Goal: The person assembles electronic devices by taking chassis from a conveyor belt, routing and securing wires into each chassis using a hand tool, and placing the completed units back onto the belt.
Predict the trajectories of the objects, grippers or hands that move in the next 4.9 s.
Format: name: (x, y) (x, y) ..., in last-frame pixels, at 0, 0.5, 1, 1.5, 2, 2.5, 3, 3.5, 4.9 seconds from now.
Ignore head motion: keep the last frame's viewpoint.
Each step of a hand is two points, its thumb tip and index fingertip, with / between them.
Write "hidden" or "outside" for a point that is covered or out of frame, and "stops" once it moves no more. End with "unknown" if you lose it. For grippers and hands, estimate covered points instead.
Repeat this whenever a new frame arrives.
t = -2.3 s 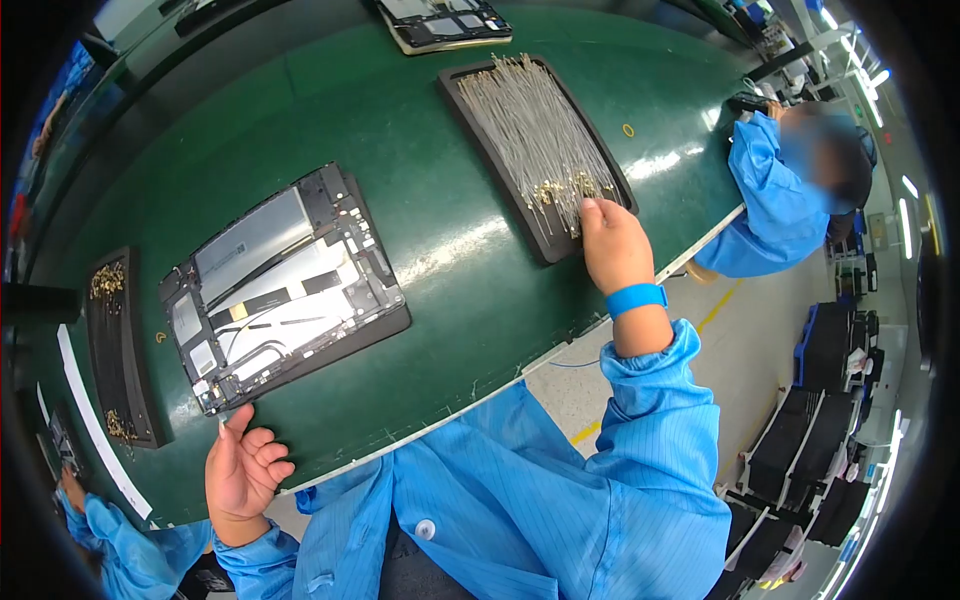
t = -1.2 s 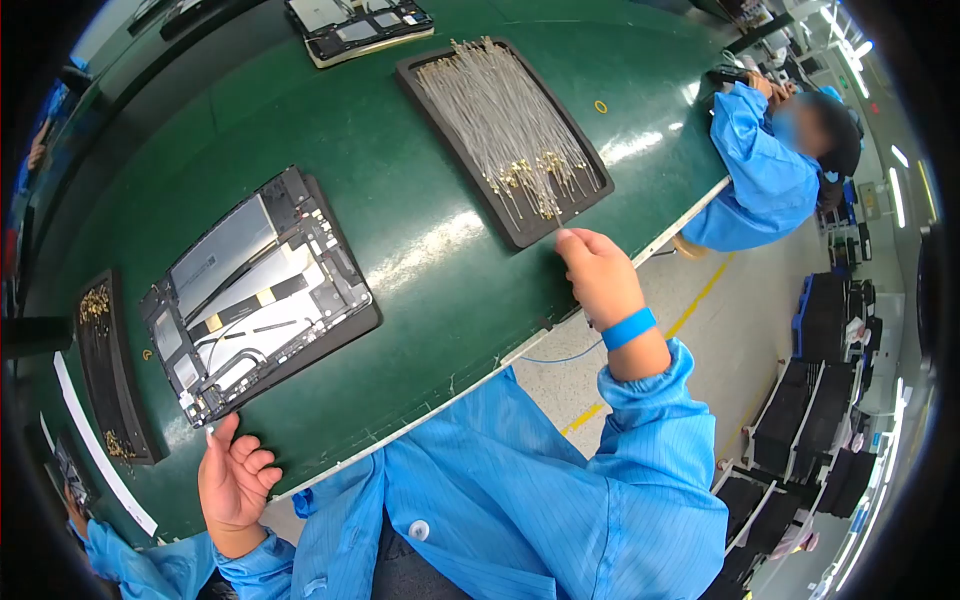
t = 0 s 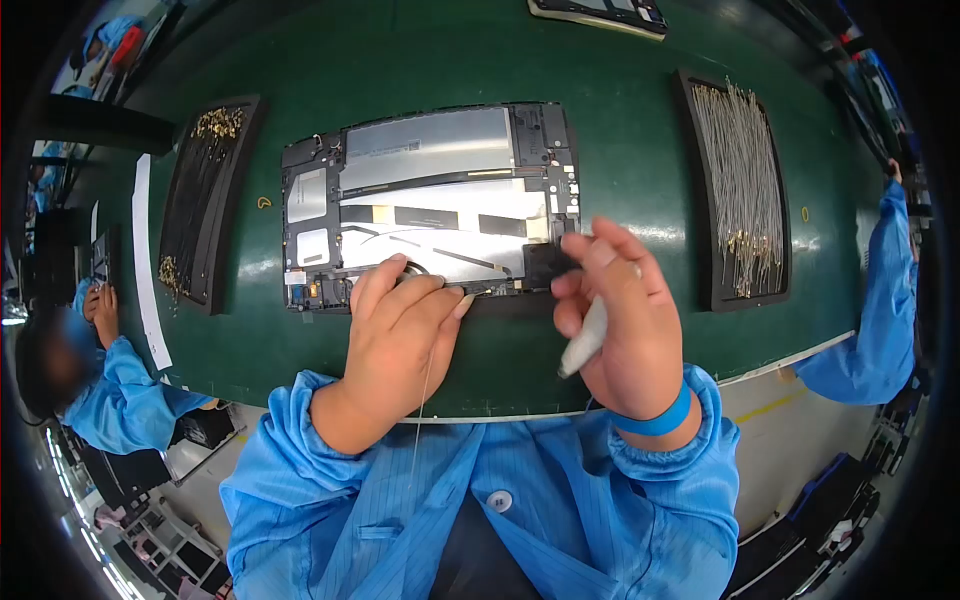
open tablet chassis on foam pad: (430, 206) (430, 206) (430, 206) (430, 206) (432, 240) (340, 112) (198, 69) stops
open tablet chassis on foam pad: (597, 11) (597, 11) (597, 11) (597, 11) (597, 11) (597, 11) (597, 11) outside (466, 209)
white pen-shaped hand tool: (590, 330) (540, 278) (546, 290) (591, 282) (590, 387) (362, 289) (566, 69) (514, 16) (458, 394)
left hand: (455, 314)/(457, 298) (456, 305)/(459, 290) (456, 307)/(458, 290) (326, 245)/(318, 231) (205, 227)/(224, 210) (218, 140)/(253, 136) (293, 6)/(290, 28) (326, 11)/(340, 15) (221, 235)/(211, 228)
right hand: (596, 249)/(578, 230) (573, 256)/(579, 217) (492, 263)/(503, 266) (614, 198)/(593, 196) (558, 282)/(521, 324) (309, 141)/(319, 213) outside outside/(463, 2) (352, 360)/(365, 357)

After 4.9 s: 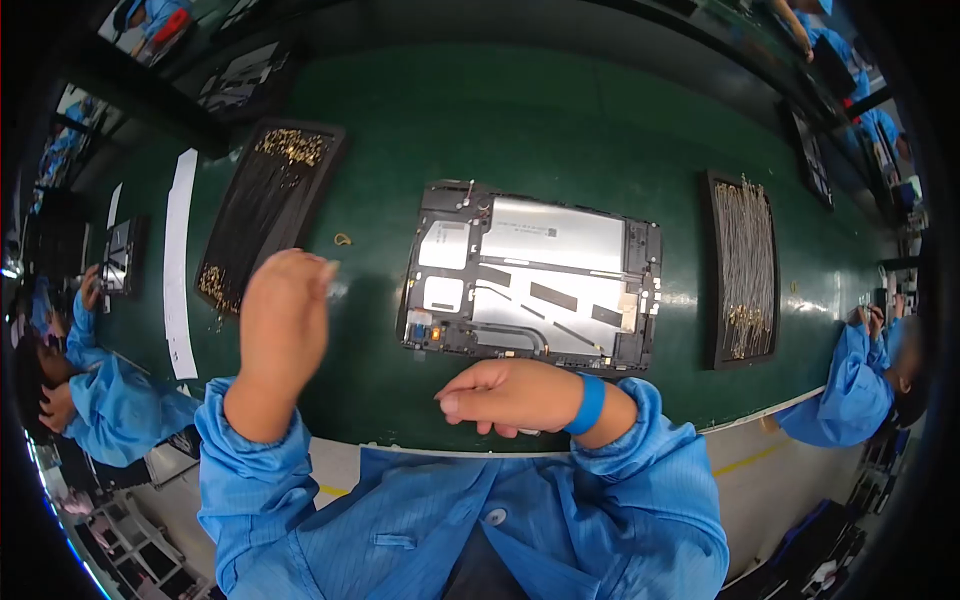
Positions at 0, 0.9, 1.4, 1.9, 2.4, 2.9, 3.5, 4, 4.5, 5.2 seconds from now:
white pen-shaped hand tool: (531, 430) (539, 440) (547, 359) (524, 355) (521, 350) (535, 357) (522, 327) (521, 327) (517, 330) (493, 342)
thin black wire with gold ends: hidden (394, 388) (387, 363) (386, 363) (385, 361) (389, 361) (402, 352) (417, 349) (453, 394) (459, 392)
left hand: (321, 270)/(313, 261) (483, 405)/(487, 390) (469, 366)/(479, 353) (467, 368)/(478, 353) (474, 367)/(477, 351) (466, 371)/(474, 352) (424, 372)/(415, 359) (400, 354)/(399, 337) (461, 402)/(463, 388) (461, 377)/(471, 369)
right hand: (448, 401)/(440, 397) (507, 378)/(491, 402) (580, 321)/(564, 290) (551, 339)/(547, 310) (551, 328)/(542, 305) (486, 342)/(494, 340) (553, 276)/(529, 272) (560, 276)/(539, 271) (547, 282)/(528, 272) (460, 321)/(468, 310)

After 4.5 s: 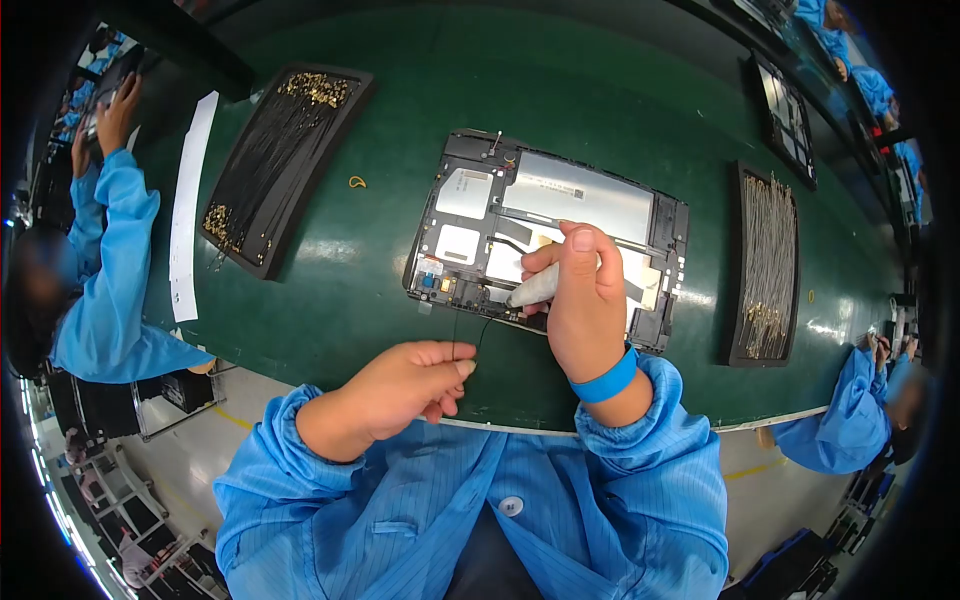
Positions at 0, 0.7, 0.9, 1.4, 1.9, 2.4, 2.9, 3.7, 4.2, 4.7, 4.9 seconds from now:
white pen-shaped hand tool: (538, 285) (509, 300) (539, 298) hidden hidden hidden hidden (603, 399) (611, 387) (634, 410) (652, 399)
thin black wire with gold ends: (459, 357) (466, 354) (465, 304) (506, 237) stops
thin grey wire with gold ends: hidden hidden hidden hidden hidden hidden hidden (499, 327) (504, 331) (519, 332) (521, 310)
left hand: (468, 363)/(470, 352) (471, 335)/(481, 331) (465, 317)/(479, 329) (450, 314)/(485, 327) (441, 311)/(484, 328) (449, 314)/(484, 327) (449, 315)/(484, 328) (547, 390)/(564, 344) (555, 377)/(575, 353) (574, 384)/(588, 365) (571, 354)/(585, 334)
right hand: (578, 233)/(555, 228) (478, 272)/(486, 265) (507, 254)/(506, 252) (751, 327)/(765, 327) (773, 323)/(776, 322) (765, 314)/(769, 314) (779, 320)/(777, 323) (578, 397)/(570, 393) (581, 380)/(570, 379) (605, 384)/(589, 390) (650, 347)/(630, 339)

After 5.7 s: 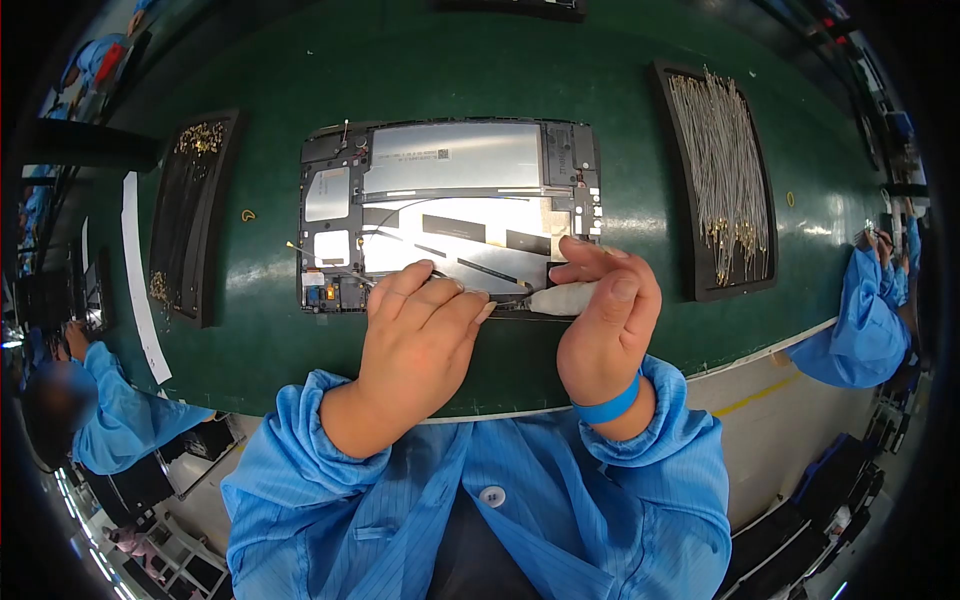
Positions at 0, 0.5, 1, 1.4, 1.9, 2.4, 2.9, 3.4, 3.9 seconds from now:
open tablet chassis on foam pad: (450, 214) (450, 214) (450, 214) (443, 217) (252, 69) (162, 54) stops
open tablet chassis on foam pad: (510, 6) (510, 6) (510, 6) (510, 6) (510, 6) (510, 6) outside (322, 86) (409, 252)
white pen-shaped hand tool: (562, 298) (553, 299) (544, 314) (621, 356) (387, 191) (388, 39) (410, 17) (383, 255) (381, 424)
thin black wire with gold ends: (387, 216) (387, 216) (387, 216) (403, 196) hidden hidden hidden hidden hidden
left hand: (473, 316)/(479, 300) (470, 314)/(479, 297) (468, 319)/(478, 296) (303, 245)/(299, 236) (253, 210)/(252, 196) (278, 207)/(274, 197) (287, 206)/(278, 196) (263, 200)/(296, 189) (267, 207)/(277, 197)
right hand: (606, 285)/(609, 248) (591, 288)/(595, 251) (497, 290)/(503, 281) (599, 271)/(597, 273) (389, 28)/(370, 70) outside outside (383, 149)/(366, 192) (350, 451)/(352, 426)

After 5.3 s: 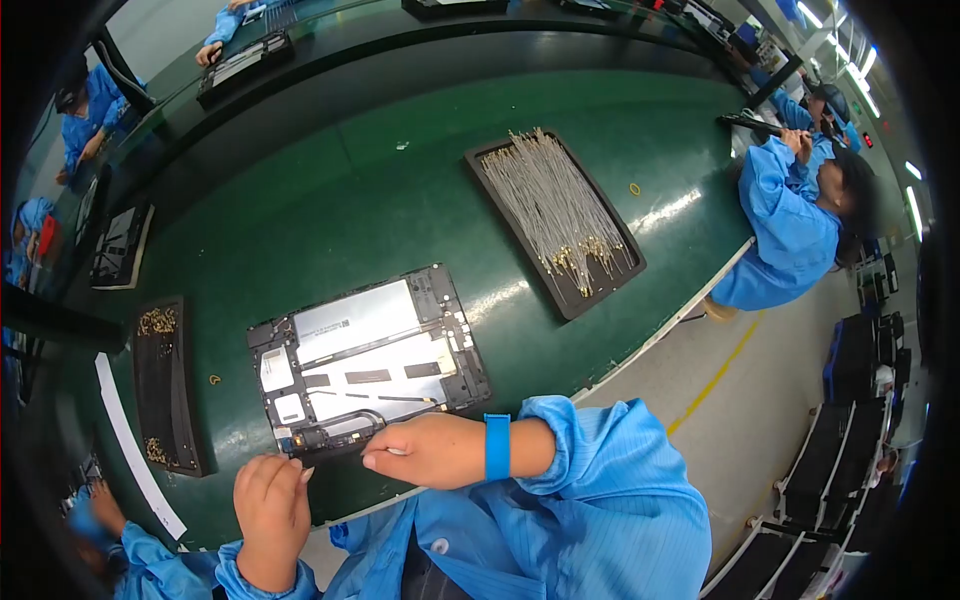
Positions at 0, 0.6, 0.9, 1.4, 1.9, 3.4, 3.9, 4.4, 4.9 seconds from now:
white pen-shaped hand tool: (394, 450) (408, 475) (387, 459) (329, 430) hidden (325, 428) (321, 408) (340, 368) hidden
thin black wire with gold ends: (322, 462) (383, 496) (275, 477) (274, 470) (273, 469) (339, 475) (327, 460) (316, 428) (331, 362)
left hand: (298, 478)/(294, 469) (363, 497)/(356, 482) (329, 458)/(319, 447) (330, 457)/(321, 443) (329, 460)/(319, 444) (338, 492)/(344, 480) (328, 475)/(337, 463) (311, 462)/(333, 465) (302, 458)/(330, 466)
right hand: (374, 463)/(378, 460) (379, 497)/(396, 497) (362, 424)/(357, 427) (336, 421)/(331, 388) (301, 448)/(304, 436) (313, 397)/(314, 379) (299, 413)/(304, 403) (318, 376)/(321, 372) (504, 275)/(521, 250)

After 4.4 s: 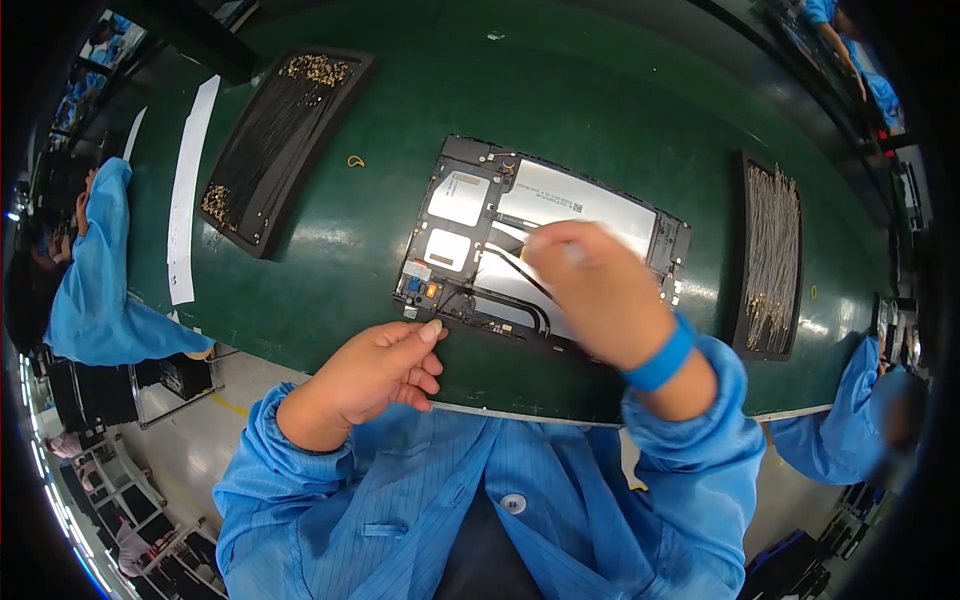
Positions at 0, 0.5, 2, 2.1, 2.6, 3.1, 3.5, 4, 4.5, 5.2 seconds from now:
white pen-shaped hand tool: (574, 256) hidden hidden hidden hidden hidden hidden hidden hidden (676, 289)
thin black wire with gold ends: (458, 289) (527, 235) stops
left hand: (430, 326)/(444, 340) (422, 315)/(440, 340) (437, 321)/(447, 344) (434, 320)/(444, 341) (435, 319)/(445, 342) (435, 318)/(444, 343) (436, 316)/(444, 343) (433, 318)/(445, 342) (413, 315)/(441, 344) (528, 309)/(536, 334)
right hand: (548, 248)/(538, 243) (721, 281)/(743, 272) (785, 303)/(782, 310) (785, 301)/(781, 310) (787, 301)/(783, 310) (787, 297)/(776, 313) (796, 298)/(781, 314) (792, 301)/(779, 315) (796, 302)/(782, 318) (677, 243)/(669, 258)

